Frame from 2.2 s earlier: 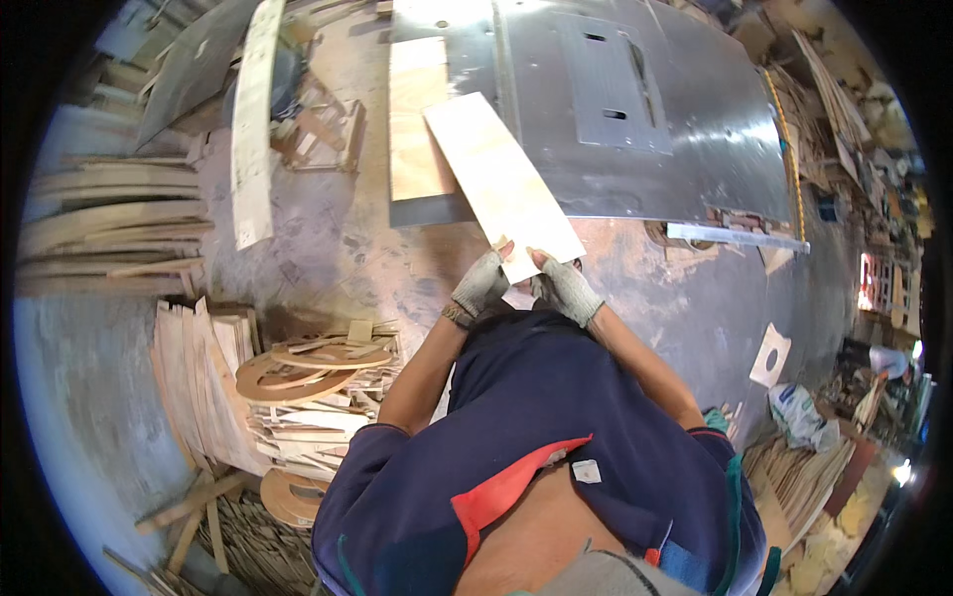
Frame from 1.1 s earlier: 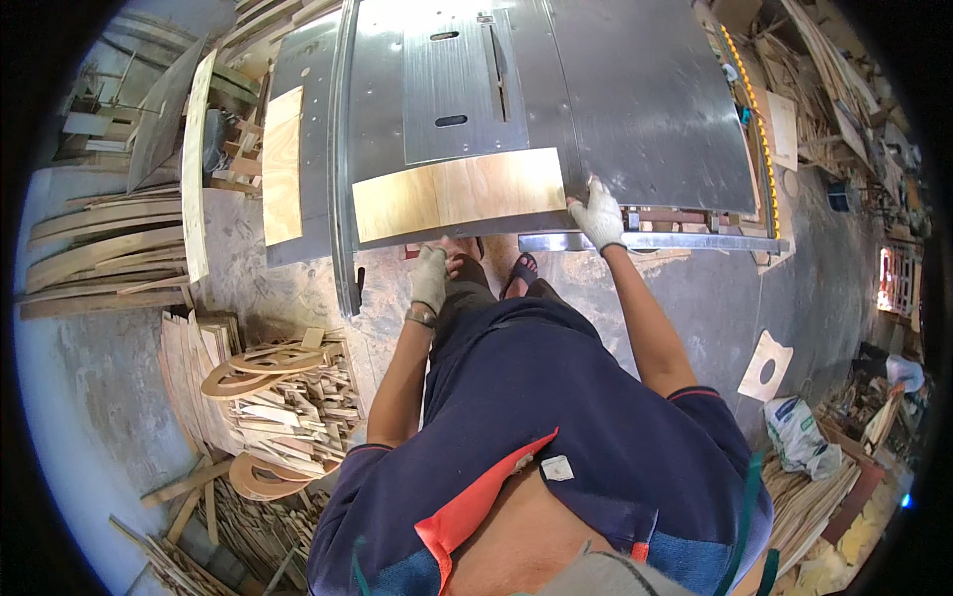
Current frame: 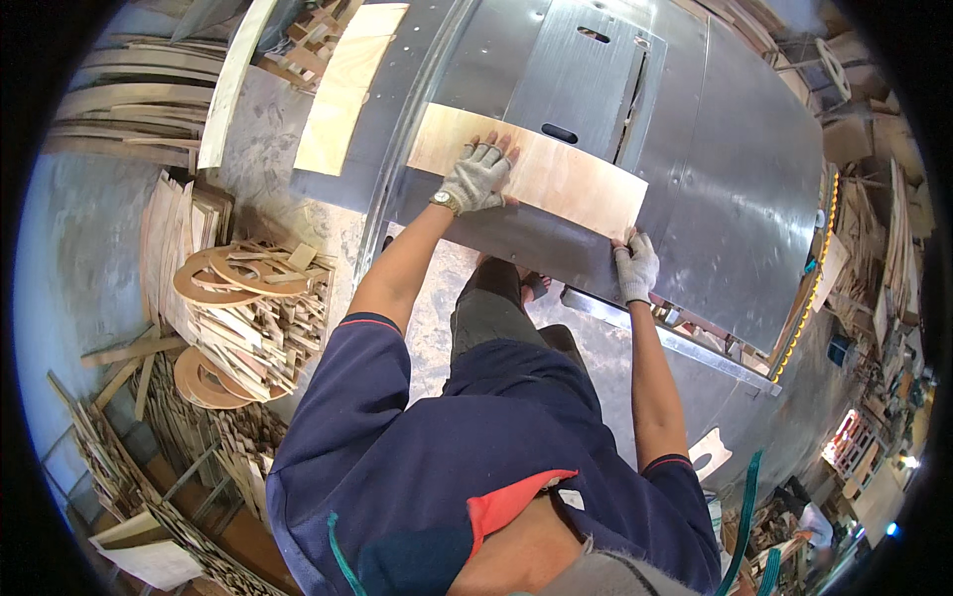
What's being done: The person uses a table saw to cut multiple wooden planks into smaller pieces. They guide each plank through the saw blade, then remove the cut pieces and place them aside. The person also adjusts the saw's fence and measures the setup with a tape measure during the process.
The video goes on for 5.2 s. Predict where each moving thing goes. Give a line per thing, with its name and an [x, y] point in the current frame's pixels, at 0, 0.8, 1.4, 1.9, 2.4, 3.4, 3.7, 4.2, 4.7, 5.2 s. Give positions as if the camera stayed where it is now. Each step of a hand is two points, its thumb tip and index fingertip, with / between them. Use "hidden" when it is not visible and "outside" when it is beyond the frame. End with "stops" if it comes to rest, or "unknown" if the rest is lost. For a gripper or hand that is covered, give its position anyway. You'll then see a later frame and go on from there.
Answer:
pale plywood plank: [530, 170] [546, 121] [551, 109] [556, 98] [563, 82] [567, 67] [568, 65] [550, 56] [556, 39] [560, 25]
small plywood offcut: hidden hidden hidden hidden hidden hidden hidden [642, 93] [669, 84] [666, 93]
left hand: [512, 202]/[514, 147] [520, 153]/[523, 103] [524, 138]/[528, 87] [526, 124]/[531, 77] [530, 107]/[535, 62] [534, 89]/[538, 47] [536, 86]/[540, 45] [536, 84]/[540, 42] [543, 65]/[546, 26] [547, 48]/[551, 12]
right hand: [615, 243]/[630, 235] [627, 192]/[641, 187] [637, 183]/[642, 169] [640, 170]/[644, 156] [643, 152]/[648, 138] [645, 134]/[649, 122] [647, 133]/[651, 119] [651, 128]/[654, 114] [689, 111]/[688, 101] [675, 79]/[680, 65]

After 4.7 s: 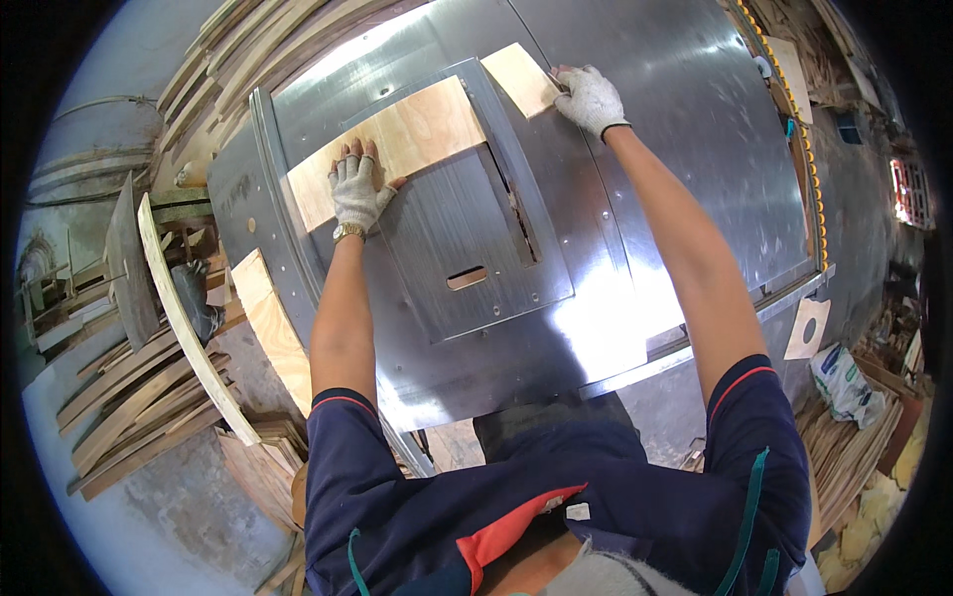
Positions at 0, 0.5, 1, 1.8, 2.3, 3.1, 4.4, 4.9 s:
pale plywood plank: [387, 143] [377, 124] [359, 66] [294, 185] [517, 338] [641, 335] [552, 241] [535, 168]
small plywood offcut: [521, 79] [527, 86] [638, 247] [617, 234] [623, 347] hidden hidden hidden
left hand: [402, 179]/[367, 141] [390, 158]/[358, 121] [374, 92]/[343, 62] [307, 237]/[306, 234] [497, 389]/[482, 376] [622, 326]/[611, 339] unknown
right hand: [563, 90]/[553, 76] [521, 65]/[513, 42] [631, 232]/[656, 204] [607, 229]/[642, 202] [653, 339]/[644, 335] [679, 363]/[668, 338] [560, 260]/[573, 249] [542, 178]/[560, 171]

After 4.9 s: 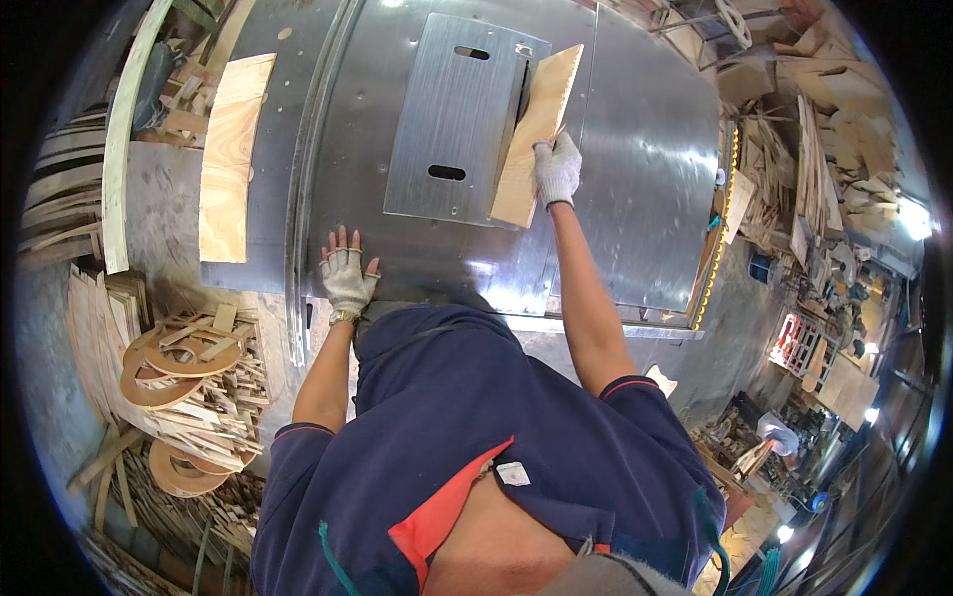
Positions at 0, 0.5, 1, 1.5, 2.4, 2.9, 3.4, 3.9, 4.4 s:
pale plywood plank: [536, 134] [550, 86] [589, 99] [549, 159] [516, 184] [519, 168] [533, 125] [544, 71] [598, 139]
right hand: [538, 142]/[550, 146] [553, 78]/[566, 85] [616, 98]/[615, 87] [578, 230]/[640, 218] [535, 199]/[546, 204] [530, 167]/[540, 171] [547, 103]/[556, 108] [560, 36]/[570, 40] [637, 131]/[633, 126]

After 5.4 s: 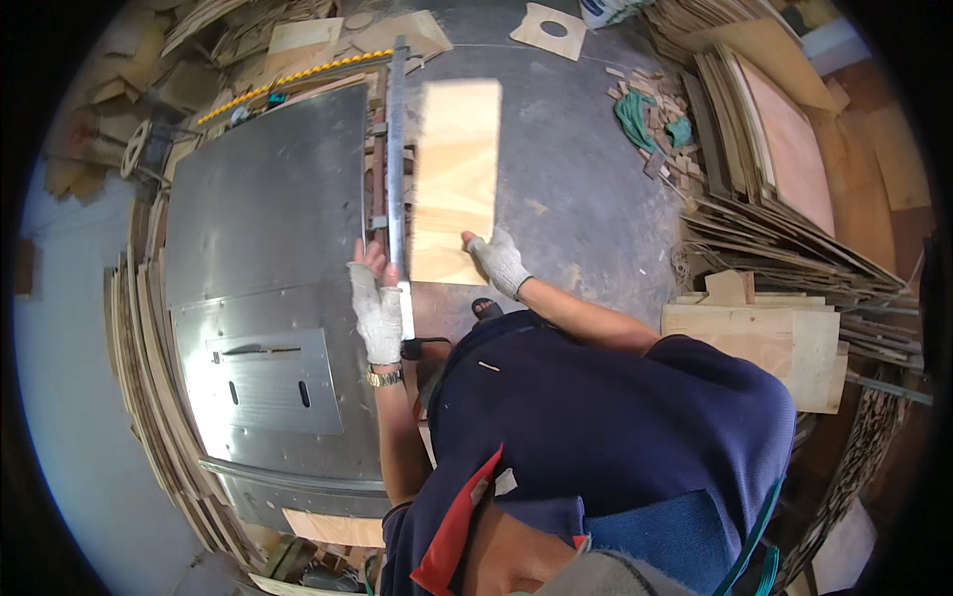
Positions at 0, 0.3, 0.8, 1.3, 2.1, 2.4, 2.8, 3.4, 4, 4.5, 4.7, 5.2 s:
pale plywood plank: [456, 182] [519, 294] [562, 80] [532, 75] stops
wavy-grained plywood plank: [340, 527] [340, 527] [340, 527] [340, 527] [350, 526] [353, 530] [369, 529] [374, 429] [380, 319] [368, 361] [368, 362] [352, 375]
left hand: [388, 271]/[354, 248] [453, 280]/[433, 257] [447, 298]/[428, 282] [395, 409]/[380, 403] [398, 486]/[387, 519] [398, 486]/[392, 514] [401, 486]/[390, 481] [446, 386]/[438, 375] [416, 395]/[409, 388] [396, 456]/[393, 439] [409, 450]/[403, 432] [397, 443]/[389, 429]
right hand: [455, 243]/[463, 243] [534, 283]/[526, 289] [561, 144]/[554, 148] [509, 287]/[508, 282] [456, 339]/[447, 332] [466, 386]/[453, 384] [448, 391]/[436, 389] [413, 350]/[421, 359] [403, 335]/[402, 334] [399, 293]/[401, 287] [398, 259]/[398, 243] [381, 255]/[372, 237]

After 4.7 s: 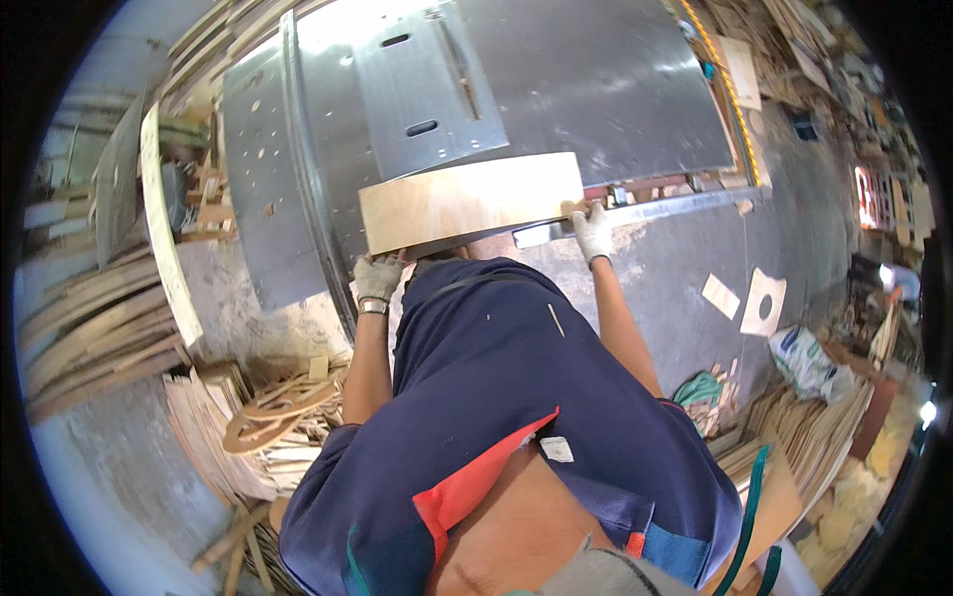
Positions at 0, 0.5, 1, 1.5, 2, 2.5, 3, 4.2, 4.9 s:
wavy-grained plywood plank: [471, 200] [455, 184] [445, 173] [466, 177] [428, 159] [418, 160] [416, 156] [411, 128] [441, 170]
left hand: [360, 252]/[378, 240] [368, 239]/[380, 226] [356, 212]/[347, 207] [396, 244]/[373, 228] [409, 272]/[391, 253] [445, 207]/[412, 170] [433, 185]/[392, 154] [422, 157]/[394, 121] [419, 163]/[402, 152]
right hand: [572, 212]/[585, 208] [573, 193]/[588, 181] [577, 192]/[588, 179] [578, 193]/[593, 187] [543, 161]/[545, 150] [535, 163]/[533, 159] [535, 151]/[530, 150] [526, 123]/[524, 130] [563, 130]/[561, 122]

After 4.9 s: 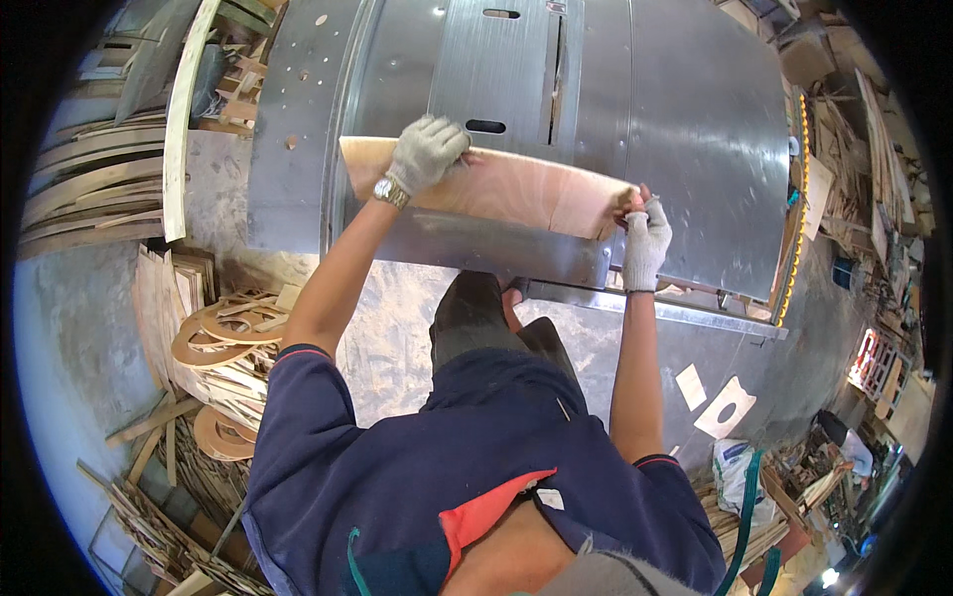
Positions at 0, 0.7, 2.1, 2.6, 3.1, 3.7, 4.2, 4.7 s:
wavy-grained plywood plank: [488, 188] [487, 150] [480, 102] [480, 98] [482, 86] [485, 70] stops
left hand: [469, 162]/[456, 144] [471, 191]/[462, 150] [468, 137]/[456, 87] [469, 133]/[457, 83] [467, 122]/[456, 73] [466, 103]/[456, 59] [466, 100]/[458, 57] [464, 96]/[456, 54]
right hand: [633, 200]/[634, 188] [590, 214]/[603, 182] [580, 155]/[588, 133] [592, 151]/[593, 131] [589, 139]/[590, 119] [586, 120]/[588, 102] [585, 116]/[586, 100] [583, 110]/[584, 95]

